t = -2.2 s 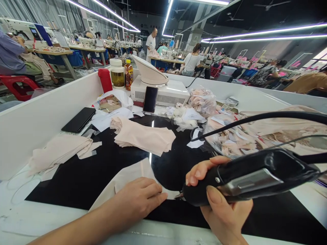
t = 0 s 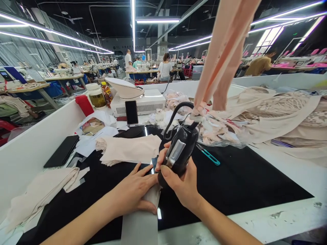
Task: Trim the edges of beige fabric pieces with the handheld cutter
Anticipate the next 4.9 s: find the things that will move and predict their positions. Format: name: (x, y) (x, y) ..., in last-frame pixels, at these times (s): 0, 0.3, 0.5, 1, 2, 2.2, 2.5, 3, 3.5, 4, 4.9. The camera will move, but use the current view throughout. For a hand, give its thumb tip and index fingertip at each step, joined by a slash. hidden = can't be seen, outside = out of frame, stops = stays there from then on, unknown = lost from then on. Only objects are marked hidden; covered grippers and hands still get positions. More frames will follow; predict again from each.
black handheld electric cutter: (179, 153) (181, 151) (183, 152) (188, 149) (183, 155) (182, 156) (184, 160) (185, 167) (190, 162) (188, 165) (187, 165)
beige fabric piece: (142, 216) (140, 217) (140, 217) (143, 219) (140, 221) (140, 221) (139, 221) (140, 227) (141, 224) (141, 227) (143, 231)
left hand: (158, 217)/(166, 181) (159, 218)/(163, 187) (157, 218)/(161, 188) (160, 214)/(163, 187) (157, 214)/(164, 183) (156, 215)/(165, 181) (158, 215)/(167, 177) (157, 215)/(169, 178) (155, 216)/(162, 181) (157, 218)/(164, 186) (153, 213)/(151, 213)
right hand: (157, 166)/(164, 155) (161, 163)/(168, 153) (162, 162)/(169, 151) (168, 158)/(174, 145) (162, 166)/(169, 151) (161, 165)/(167, 152) (160, 172)/(167, 155) (163, 181)/(167, 163) (168, 178)/(171, 158) (165, 182)/(168, 160) (165, 180)/(168, 159)

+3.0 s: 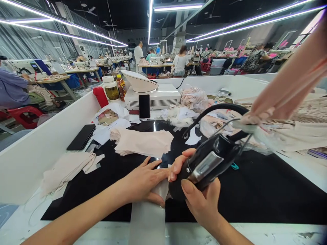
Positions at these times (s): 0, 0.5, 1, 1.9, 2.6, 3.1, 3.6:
black handheld electric cutter: (205, 165) (212, 160) (209, 163) (208, 162) (217, 149) (222, 152) (221, 167)
beige fabric piece: (149, 214) (149, 212) (149, 214) (152, 218) (145, 201) (153, 200) (157, 201)
left hand: (165, 207)/(179, 174) (163, 207)/(172, 176) (165, 209)/(174, 181) (162, 204)/(159, 203) (142, 192)/(154, 197) (149, 188)/(158, 187) (155, 182)/(163, 179)
right hand: (180, 176)/(183, 158) (185, 173)/(189, 154) (181, 177)/(185, 156) (183, 175)/(185, 154) (193, 157)/(197, 143) (199, 161)/(200, 147) (209, 175)/(208, 154)

